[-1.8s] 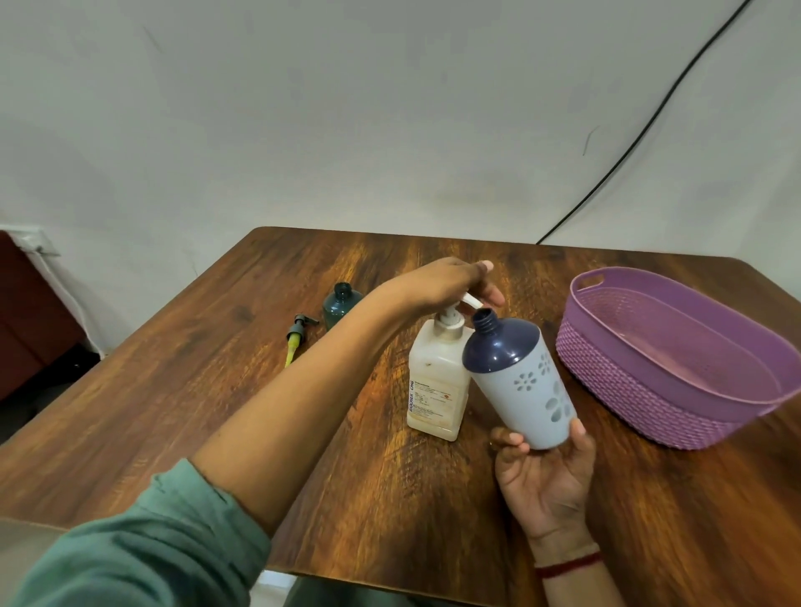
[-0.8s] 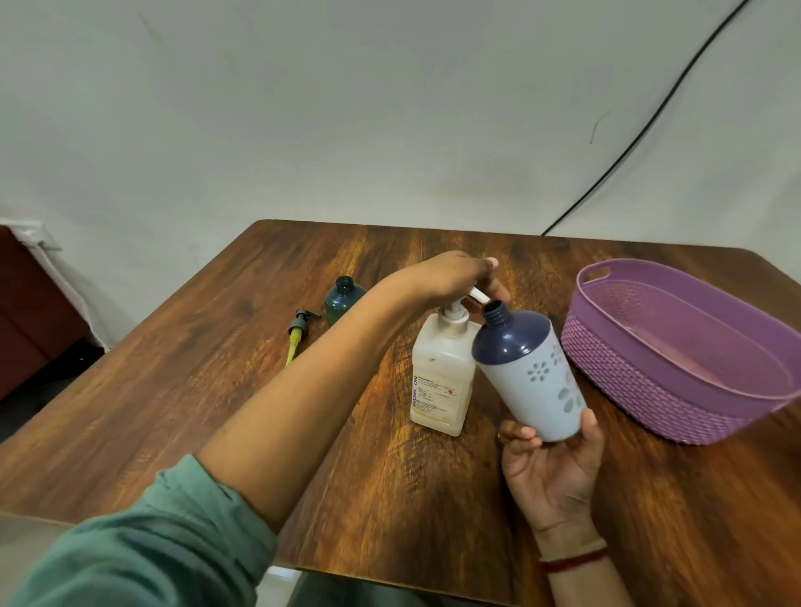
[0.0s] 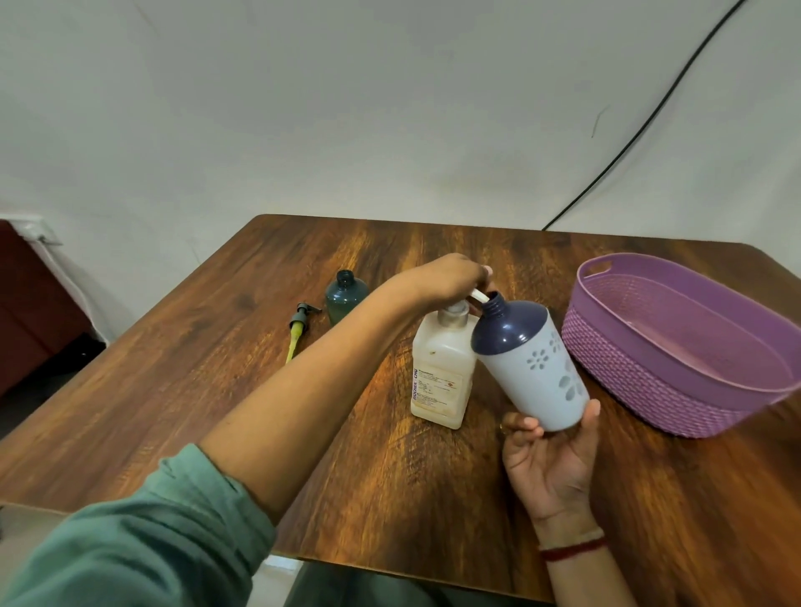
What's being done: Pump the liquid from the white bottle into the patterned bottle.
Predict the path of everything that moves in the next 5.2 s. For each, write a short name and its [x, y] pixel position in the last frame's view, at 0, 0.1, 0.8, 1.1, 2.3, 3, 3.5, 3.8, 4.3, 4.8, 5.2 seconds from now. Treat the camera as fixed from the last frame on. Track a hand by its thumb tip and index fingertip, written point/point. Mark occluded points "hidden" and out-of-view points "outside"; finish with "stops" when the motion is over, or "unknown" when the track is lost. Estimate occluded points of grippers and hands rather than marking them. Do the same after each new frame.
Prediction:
right hand: [600, 415]/[541, 370] [602, 416]/[541, 369] [565, 389]/[515, 361] [559, 393]/[505, 367] [565, 393]/[516, 364] [555, 390]/[504, 361] [557, 388]/[506, 360] [566, 393]/[516, 364] [588, 413]/[536, 370] [592, 414]/[536, 370] [601, 422]/[536, 369]

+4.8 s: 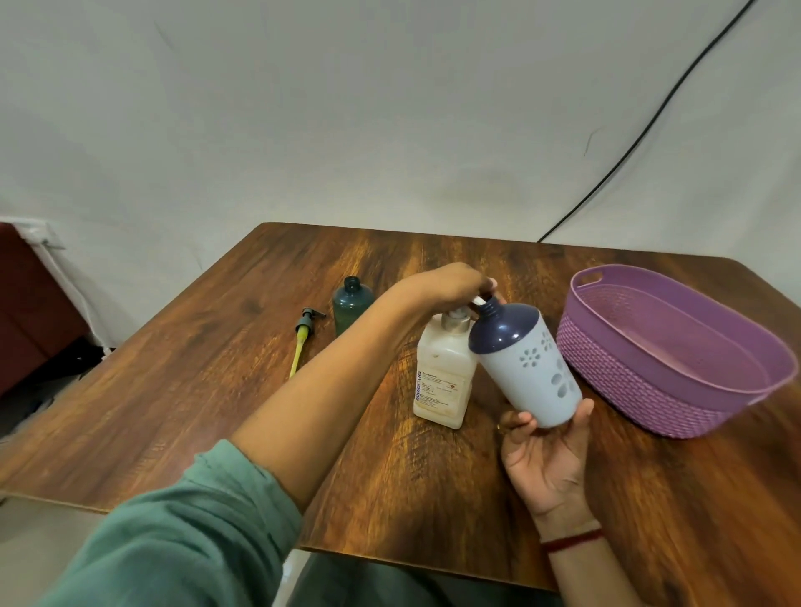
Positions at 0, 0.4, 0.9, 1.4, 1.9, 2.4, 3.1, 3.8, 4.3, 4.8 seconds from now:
right hand: [585, 410]/[533, 371] [593, 416]/[533, 370] [591, 407]/[533, 365] [583, 396]/[530, 360] [589, 399]/[532, 362] [593, 397]/[538, 360] [586, 390]/[534, 360] [562, 377]/[511, 354] stops

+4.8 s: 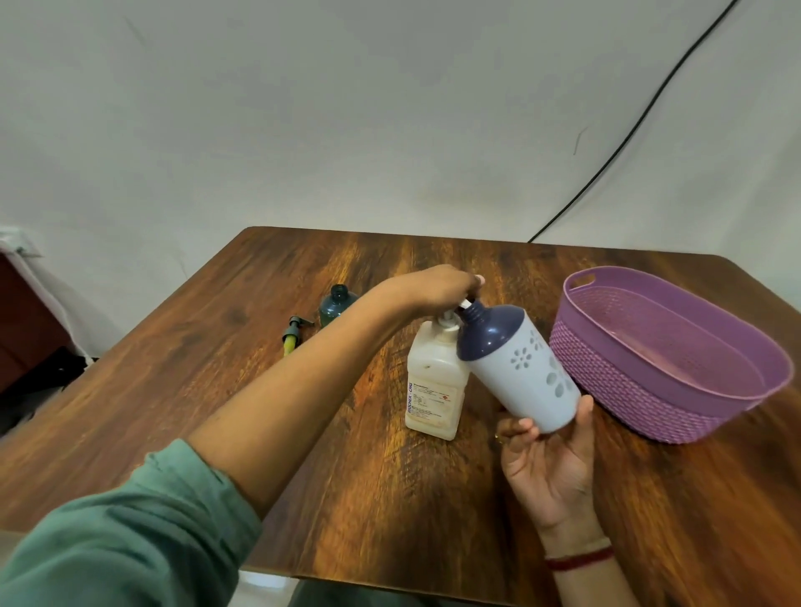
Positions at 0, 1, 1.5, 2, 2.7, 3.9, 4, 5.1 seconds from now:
left hand: [479, 277]/[477, 310] [491, 283]/[495, 312] [494, 271]/[495, 309] [486, 264]/[495, 305] [484, 283]/[482, 305] [481, 279]/[479, 307] stops
right hand: [557, 387]/[504, 366] [587, 405]/[527, 374] [588, 405]/[528, 370] [586, 408]/[527, 375] [586, 401]/[526, 372] [594, 409]/[530, 370] [598, 410]/[533, 371] [597, 418]/[531, 374]

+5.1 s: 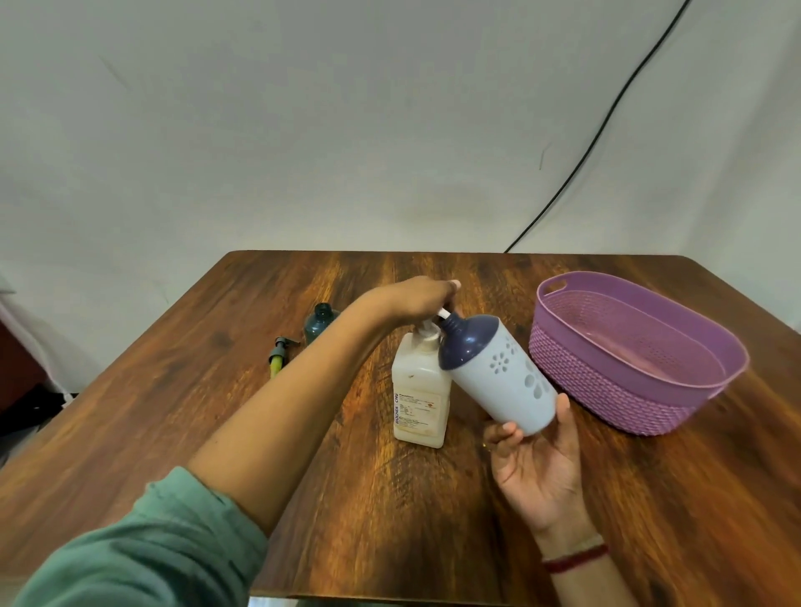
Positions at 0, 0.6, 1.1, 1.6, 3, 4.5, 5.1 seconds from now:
purple and white flower-patterned bottle: [498, 373] [497, 376] [496, 372] [496, 373] [495, 370] [512, 388] [468, 417]
left hand: [458, 279]/[457, 319] [456, 289]/[457, 319] [460, 284]/[469, 315] [464, 276]/[477, 304] [465, 282]/[483, 286] [408, 246]/[431, 251] [443, 416]/[417, 360]
right hand: [570, 412]/[509, 376] [566, 412]/[506, 380] [566, 408]/[504, 376] [566, 410]/[508, 377] [565, 399]/[506, 371] [555, 406]/[496, 400] [507, 431]/[450, 417]

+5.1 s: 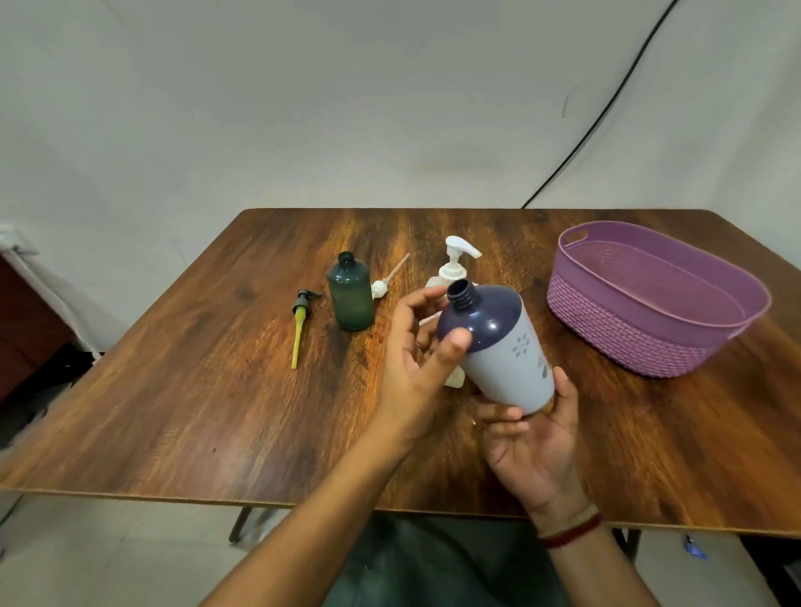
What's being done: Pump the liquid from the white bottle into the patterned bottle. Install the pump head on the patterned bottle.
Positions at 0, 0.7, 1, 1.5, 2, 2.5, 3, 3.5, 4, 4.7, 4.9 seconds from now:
purple and white flower-patterned bottle: [497, 348] [355, 357] [333, 375] [352, 363] [379, 348] [402, 332] [402, 330] [411, 328] [436, 324] stops
white rectangular pump bottle: [438, 303] [438, 303] [438, 303] [447, 326] [483, 325] [491, 316] [492, 316] [506, 302] [510, 297] stops
left hand: [481, 334]/[449, 294] [389, 370]/[344, 305] [366, 389]/[325, 326] [383, 371]/[342, 320] [407, 359]/[366, 314] [427, 345]/[392, 298] [430, 352]/[389, 301] [437, 344]/[396, 300] [461, 346]/[419, 297] [388, 310]/[393, 293] [381, 306]/[326, 286]
right hand: [531, 364]/[475, 355] [451, 359]/[401, 367] [455, 363]/[464, 346] [424, 357]/[477, 295] [460, 345]/[503, 310] [460, 332]/[518, 311] [457, 336]/[528, 300] [484, 323]/[530, 294] [486, 322]/[538, 296] [409, 335]/[451, 292] [408, 336]/[450, 293]

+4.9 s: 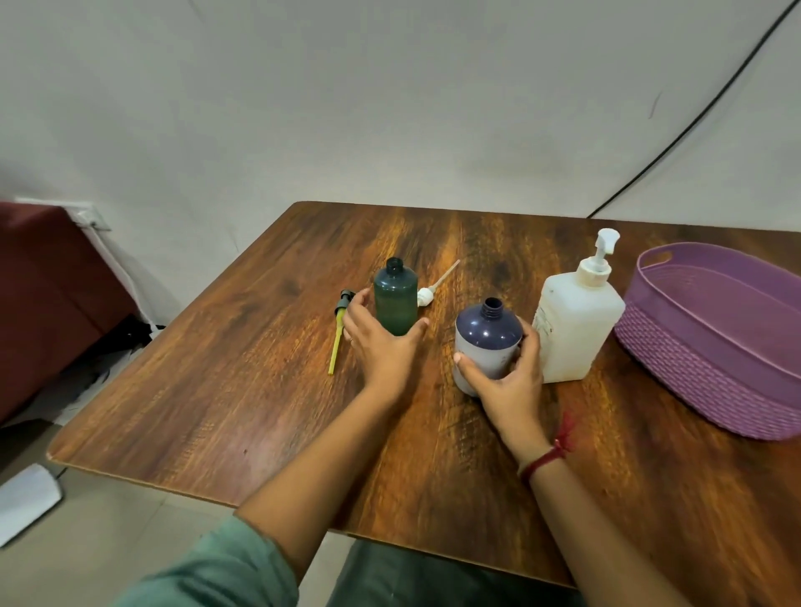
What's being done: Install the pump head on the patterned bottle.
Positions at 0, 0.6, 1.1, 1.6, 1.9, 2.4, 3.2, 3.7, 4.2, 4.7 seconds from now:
dark green bottle: [396, 299] [381, 297] [400, 318] stops
white pump head with tube: [429, 292] [429, 292] [429, 292] [443, 277] [455, 280] [446, 285] [419, 281] [454, 267] [495, 292] [497, 291]
left hand: [427, 320]/[372, 292] [407, 303]/[369, 278] [444, 331]/[429, 302] [447, 305]/[437, 292] [452, 301]/[446, 289] [443, 285]/[450, 277] [410, 265]/[413, 271] [455, 249]/[453, 254] [512, 282]/[495, 271] [516, 306]/[496, 274]

